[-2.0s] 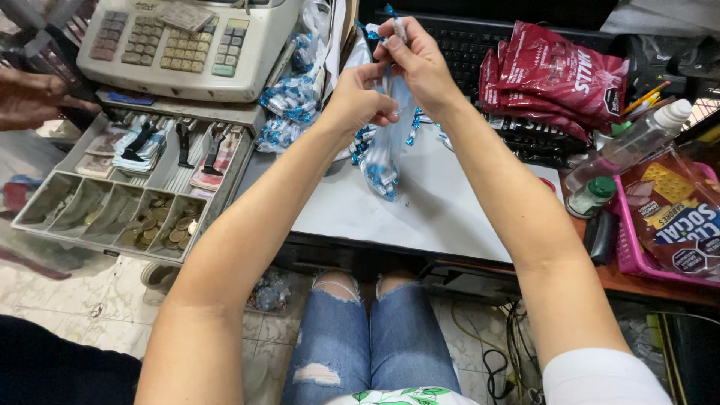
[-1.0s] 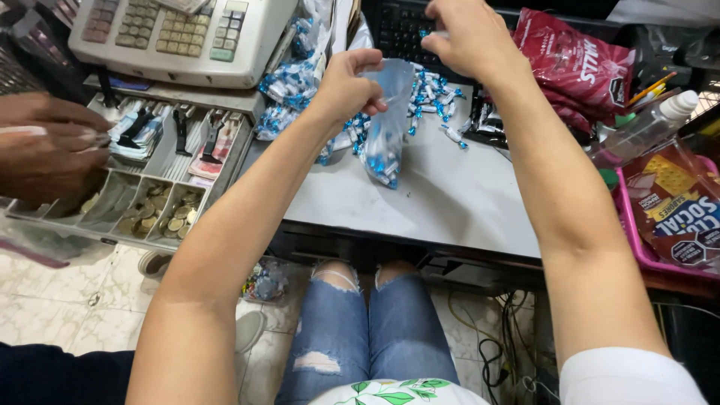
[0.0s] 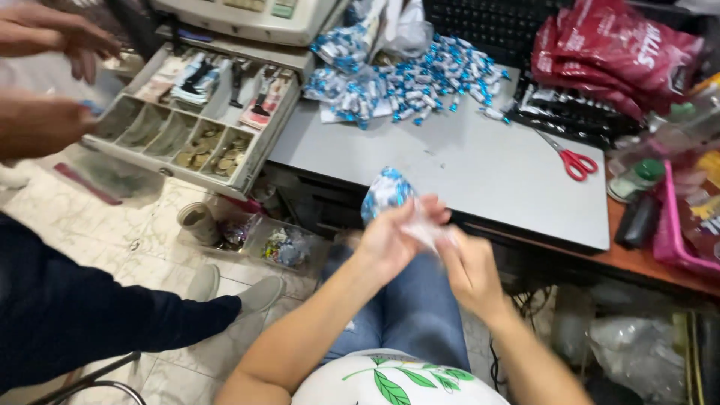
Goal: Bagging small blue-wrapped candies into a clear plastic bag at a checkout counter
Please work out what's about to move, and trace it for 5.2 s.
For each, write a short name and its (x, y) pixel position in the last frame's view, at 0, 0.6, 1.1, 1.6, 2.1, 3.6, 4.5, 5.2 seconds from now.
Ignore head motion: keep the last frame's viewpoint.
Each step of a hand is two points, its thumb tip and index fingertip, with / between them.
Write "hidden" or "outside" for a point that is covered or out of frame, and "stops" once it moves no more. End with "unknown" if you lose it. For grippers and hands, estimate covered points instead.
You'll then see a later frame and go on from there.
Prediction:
clear plastic bag of blue candies: (390, 200) (369, 237) (394, 277) (398, 278) (394, 269) (353, 18) stops
left hand: (413, 199)/(435, 197) (392, 255)/(394, 260) (391, 267)/(391, 274) (393, 263)/(408, 258) (391, 271)/(386, 269) (409, 58)/(415, 56) (414, 73)/(413, 58) (417, 68)/(419, 45)
right hand: (439, 242)/(443, 261) (410, 284)/(406, 285) (402, 274)/(397, 275) (406, 266)/(416, 254) (395, 276)/(403, 266) (419, 37)/(416, 30) (422, 44)/(415, 36) (419, 32)/(421, 31)

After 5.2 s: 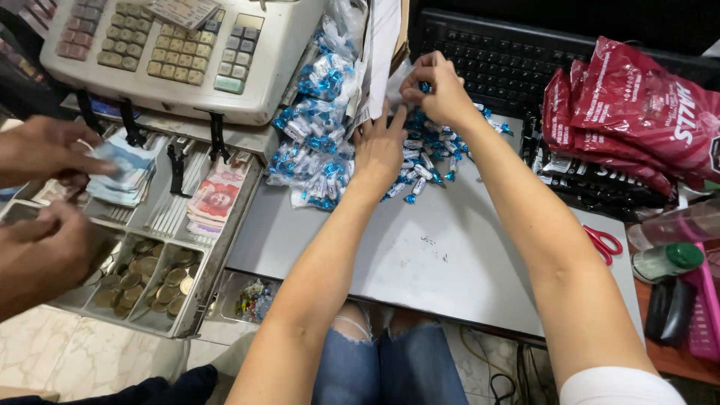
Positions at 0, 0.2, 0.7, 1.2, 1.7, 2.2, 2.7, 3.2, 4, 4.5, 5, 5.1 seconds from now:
clear plastic bag for candies: hidden hidden hidden (447, 150) (479, 291) (473, 399) (456, 358) (447, 314) (471, 300) (464, 296) (460, 266) (478, 263)
left hand: (402, 133)/(403, 107) (409, 132)/(397, 107) (409, 126)/(401, 105) (383, 136)/(395, 115) (519, 331)/(510, 237) (480, 375)/(448, 343) (398, 321)/(412, 348) (397, 275)/(411, 262) (435, 255)/(457, 234) (450, 262)/(473, 231) (473, 241)/(470, 177) (503, 237)/(506, 174)
right hand: (403, 93)/(404, 92) (409, 86)/(413, 86) (411, 113)/(414, 112) (509, 120)/(519, 109) (503, 282)/(540, 262) (479, 385)/(500, 378) (479, 192)/(474, 180) (464, 160)/(467, 156) (459, 249)/(449, 243) (481, 254)/(458, 230) unknown

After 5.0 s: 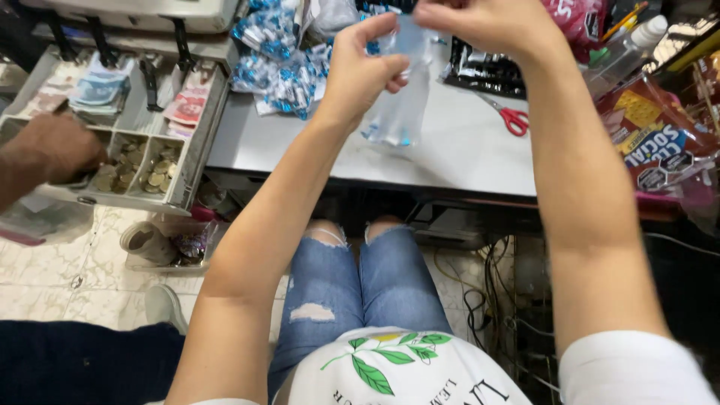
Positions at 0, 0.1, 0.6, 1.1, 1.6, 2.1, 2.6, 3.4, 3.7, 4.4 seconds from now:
clear plastic bag for candies: (401, 96) (408, 73) (433, 90) (424, 109) (414, 132) (400, 120) (333, 33) (378, 47) (386, 62) (369, 65)
left hand: (404, 64)/(399, 18) (418, 38)/outside (427, 5)/(417, 1) (389, 36)/(389, 20) (392, 52)/(385, 44) (378, 53)/(374, 22) outside (364, 13)/outside (376, 27)/outside (366, 29)/outside

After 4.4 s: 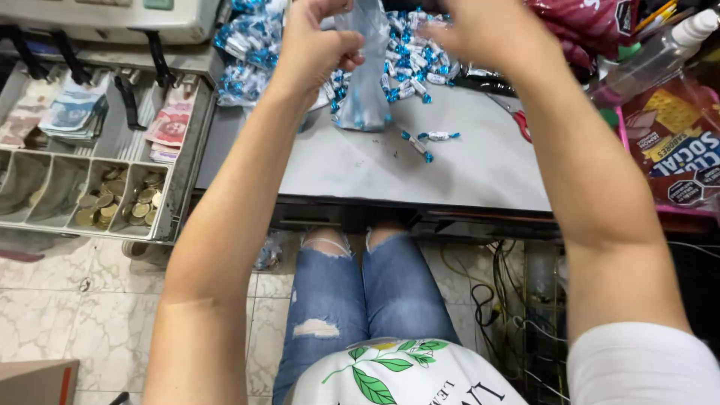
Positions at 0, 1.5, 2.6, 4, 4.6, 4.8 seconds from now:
left hand: (360, 39)/(355, 2) (353, 57)/(358, 19) (355, 56)/(358, 13) (367, 54)/(370, 17) (353, 49)/(348, 8) (344, 50)/(334, 6)
right hand: (425, 71)/(430, 21) (428, 76)/(426, 78) (427, 73)/(426, 44) outside outside unknown

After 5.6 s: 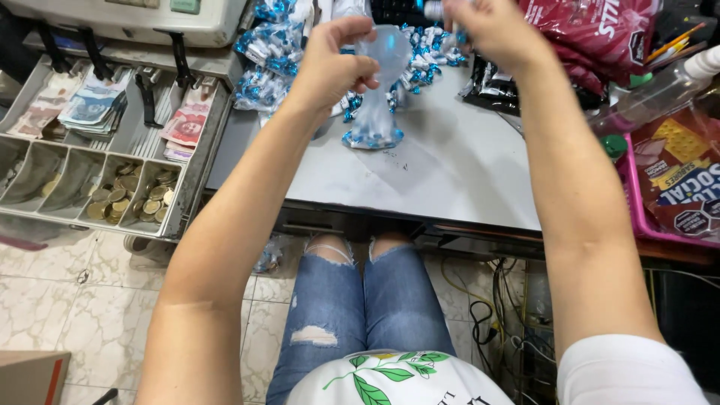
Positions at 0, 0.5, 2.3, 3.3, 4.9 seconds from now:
left hand: (374, 69)/(368, 23) (374, 66)/(380, 39) (347, 70)/(353, 28) (367, 70)/(370, 24) (361, 64)/(366, 18)
right hand: (447, 6)/(450, 30) (378, 24)/(379, 21) unknown

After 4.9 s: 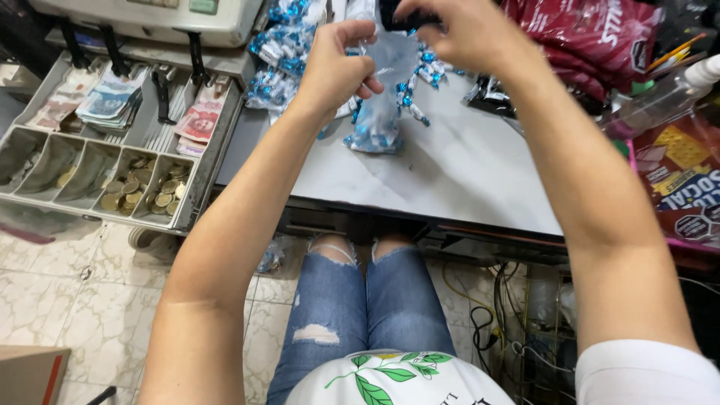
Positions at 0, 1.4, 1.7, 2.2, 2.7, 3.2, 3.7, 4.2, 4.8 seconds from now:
clear plastic bag for candies: (380, 104) (343, 250) (331, 261) (369, 300) (373, 273) (371, 279) (301, 101) outside outside
left hand: (367, 68)/(373, 24) (367, 267)/(377, 272) (368, 284)/(359, 289) (374, 282)/(379, 276) (369, 272)/(374, 269) (375, 279)/(375, 278) (320, 127)/(323, 122) (306, 25)/outside (371, 73)/(365, 51)

